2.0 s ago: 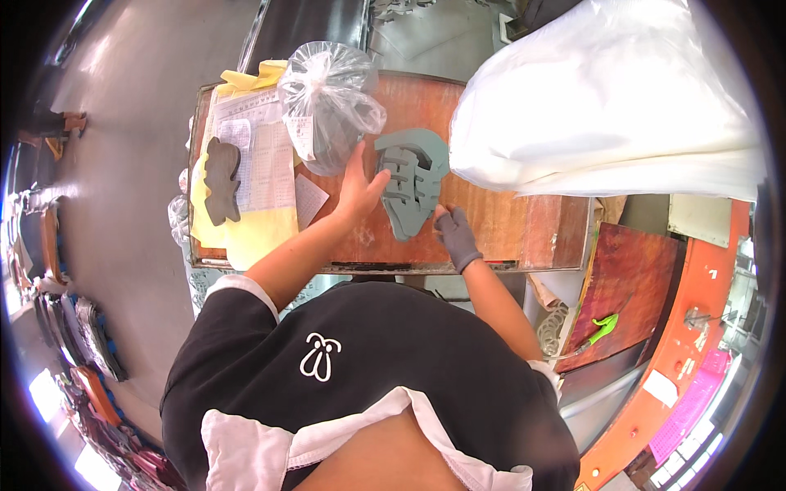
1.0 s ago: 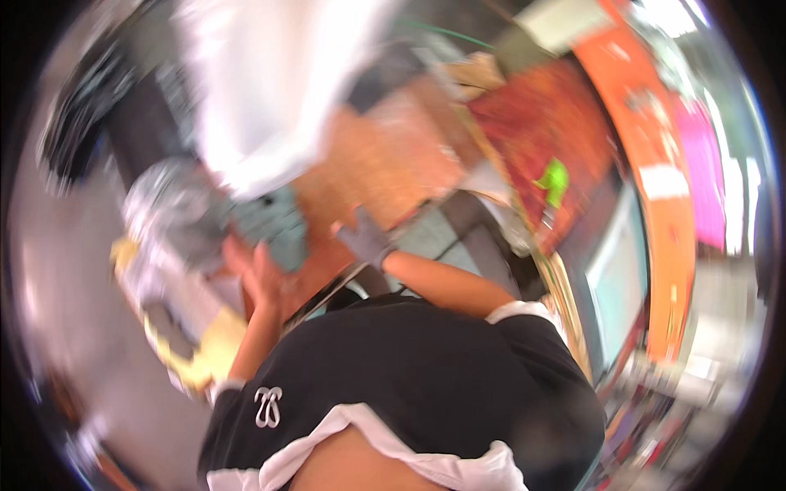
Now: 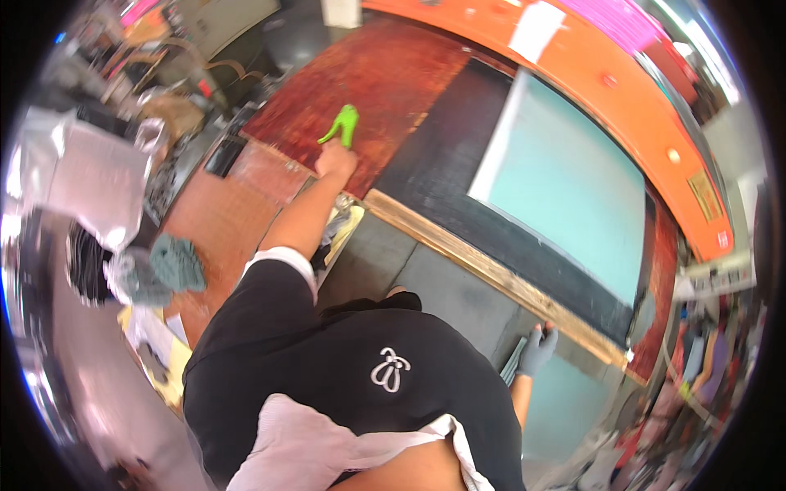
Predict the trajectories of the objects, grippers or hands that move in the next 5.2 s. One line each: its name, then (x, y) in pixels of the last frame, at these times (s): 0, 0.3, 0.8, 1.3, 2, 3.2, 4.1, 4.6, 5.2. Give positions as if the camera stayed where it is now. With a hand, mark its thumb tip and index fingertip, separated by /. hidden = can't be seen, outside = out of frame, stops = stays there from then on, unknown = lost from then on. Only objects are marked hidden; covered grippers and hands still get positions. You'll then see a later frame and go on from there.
green spring clamp: (343, 126) (240, 158) (239, 206) (243, 200) stops
grey metal cutting die: (642, 319) (642, 319) (642, 319) (642, 319) (642, 319) (641, 316) (533, 169) (533, 174) (528, 174)
large teal sheet: (565, 190) (565, 190) (565, 190) (565, 190) (592, 197) (593, 196) (579, 171) stops
left hand: (349, 151)/(338, 145) (272, 178)/(271, 177) (279, 221)/(270, 212) (255, 201)/(242, 187) (538, 248)/(554, 228) (521, 209)/(531, 193) (491, 203)/(496, 188) (518, 143)/(518, 138) (512, 139)/(520, 139)
right hand: (538, 328)/(548, 323) (516, 336)/(521, 331) (503, 345)/(508, 343) (504, 347)/(510, 346) (610, 291)/(625, 285) (634, 310)/(648, 311) (521, 169)/(547, 168) (516, 224)/(545, 192) (507, 222)/(535, 191)

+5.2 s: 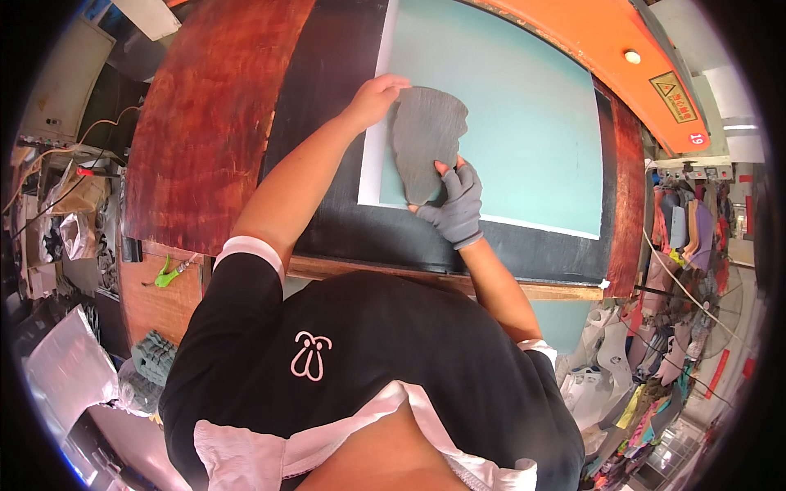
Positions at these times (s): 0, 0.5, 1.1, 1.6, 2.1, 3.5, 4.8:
grey metal cutting die: (427, 137) (427, 137) (427, 137) hidden hidden (435, 79) (492, 133)
black sliding cutting board with wooden edge: (445, 147) (445, 147) (449, 111) (470, 70) (477, 71) (462, 106) (460, 133)
left hand: (395, 90)/(407, 83) (388, 85)/(397, 72) (355, 171)/(354, 166) (411, 52)/(401, 51) (395, 26)/(389, 28) (406, 205)/(398, 201) (383, 197)/(391, 173)
right hand: (416, 207)/(440, 162) (443, 199)/(464, 168) (494, 194)/(503, 200) (574, 69)/(570, 74) (518, 75)/(523, 75) (421, 102)/(448, 81) (465, 151)/(494, 126)

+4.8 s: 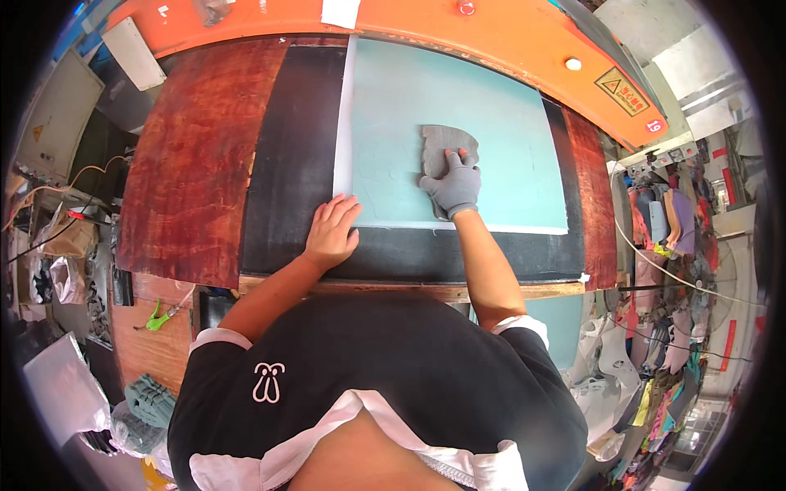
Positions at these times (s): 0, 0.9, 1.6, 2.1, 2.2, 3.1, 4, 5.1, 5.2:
grey metal cutting die: (447, 162) (443, 129) (443, 129) (443, 129) (443, 129) (443, 129) (482, 146) (496, 153) (506, 77)
black sliding cutting board with wooden edge: (418, 166) (433, 151) (450, 88) (448, 80) (447, 80) (442, 118) (451, 161) stops
left hand: (353, 232)/(358, 209) (353, 181)/(354, 163) (405, 115)/(395, 99) (402, 96)/(390, 80) (403, 95)/(389, 80) (415, 207)/(396, 189) (402, 234)/(401, 201) (399, 220)/(400, 187) (400, 208)/(401, 176)
right hand: (423, 181)/(448, 155) (465, 233)/(471, 234) (570, 73)/(564, 75) (477, 108)/(485, 104) (477, 107)/(485, 103) (459, 142)/(480, 124) (469, 156)/(489, 138) (487, 193)/(510, 176) (489, 226)/(501, 217)

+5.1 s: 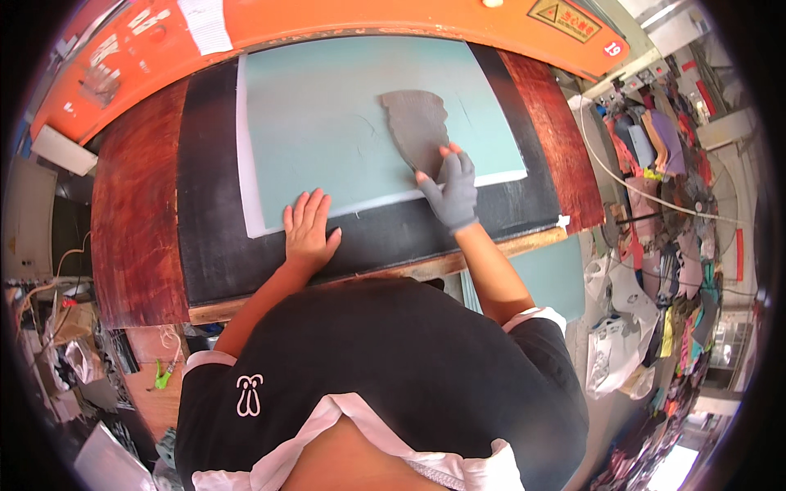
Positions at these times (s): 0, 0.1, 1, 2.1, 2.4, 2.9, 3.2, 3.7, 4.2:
grey metal cutting die: (418, 130) (404, 39) (404, 39) (404, 39) (404, 39) (415, 126) (420, 140) (507, 133) (495, 135)
black sliding cutting board with wooden edge: (362, 160) (362, 160) (372, 60) (370, 80) (361, 115) (368, 163) stops
left hand: (334, 232)/(325, 198) (332, 219)/(323, 186) (327, 80)/(316, 82) (338, 119)/(323, 119) (362, 192)/(345, 190) (376, 233)/(373, 213) (384, 233)/(385, 193) (377, 229)/(379, 193) (371, 230)/(374, 193)
right hand: (419, 177)/(442, 150) (431, 214)/(443, 201) (491, 9)/(484, 14) (421, 106)/(425, 109) (443, 164)/(451, 171) (392, 145)/(423, 115) (396, 158)/(424, 122) (497, 130)/(506, 118) (467, 148)/(488, 124)

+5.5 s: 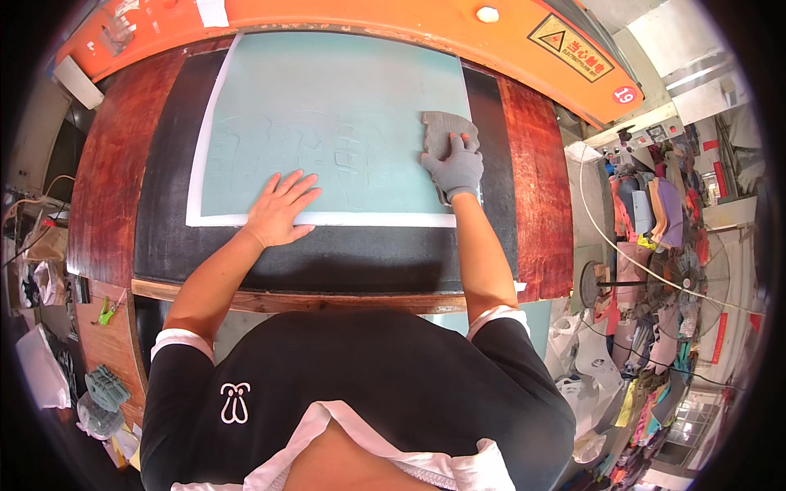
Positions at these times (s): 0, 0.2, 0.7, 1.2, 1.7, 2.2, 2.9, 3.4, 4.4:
grey metal cutting die: (448, 146) (449, 147) (462, 146) (467, 144) (466, 146) (515, 206) (518, 226) (519, 223) (233, 88)
large teal sheet: (338, 125) (338, 125) (338, 125) (338, 125) (338, 125) (341, 133) (347, 125) (339, 149) (303, 135)
right hand: (426, 159)/(455, 138) (424, 158)/(455, 137) (439, 155)/(469, 136) (445, 157)/(477, 139) (447, 157)/(476, 138) (503, 206)/(523, 200) (492, 228)/(521, 218) (498, 228)/(525, 214) (227, 104)/(264, 70)

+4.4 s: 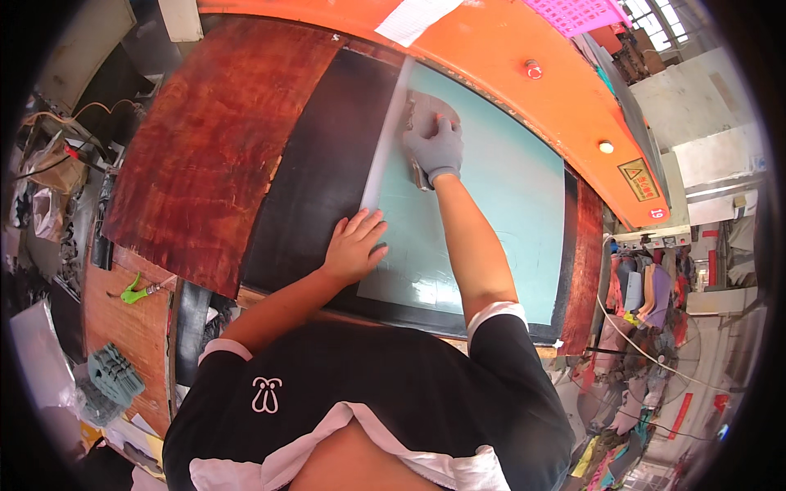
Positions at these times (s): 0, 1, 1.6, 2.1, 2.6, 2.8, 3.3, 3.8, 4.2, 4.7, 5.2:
grey metal cutting die: (430, 130) (424, 158) stops
large teal sheet: (473, 203) (479, 222) (480, 249) (481, 243) (474, 239) (471, 235) (484, 246) (480, 243) (491, 255) (505, 253) (504, 250)
teal cut-out shoe piece: hidden hidden (388, 277) (393, 268) (470, 185) (541, 163) hidden hidden hidden hidden hidden
teal cut-out shoe piece: hidden hidden hidden hidden (442, 284) (442, 284) (441, 287) (491, 203) (562, 227) hidden hidden
teal cut-out shoe piece: hidden (487, 293) (487, 293) (487, 293) (487, 293) (487, 293) (487, 293) (487, 293) (487, 293) (491, 297) (496, 269)
left hand: (382, 249)/(383, 225) (365, 266)/(360, 264) (357, 286)/(366, 277) (382, 292)/(392, 275) (365, 304)/(373, 292) (363, 303)/(367, 286) (423, 306)/(429, 296) (406, 306)/(418, 303) (460, 323)/(469, 324) (469, 315)/(476, 311) (470, 323)/(471, 316)
right hand: (406, 136)/(443, 118) (545, 305)/(540, 309) (432, 314)/(448, 286) (401, 280)/(387, 275) (517, 182)/(503, 187) (575, 163)/(556, 158) (441, 310)/(445, 298) (535, 195)/(519, 197) (546, 246)/(551, 236) (480, 330)/(495, 308) (517, 273)/(508, 272)

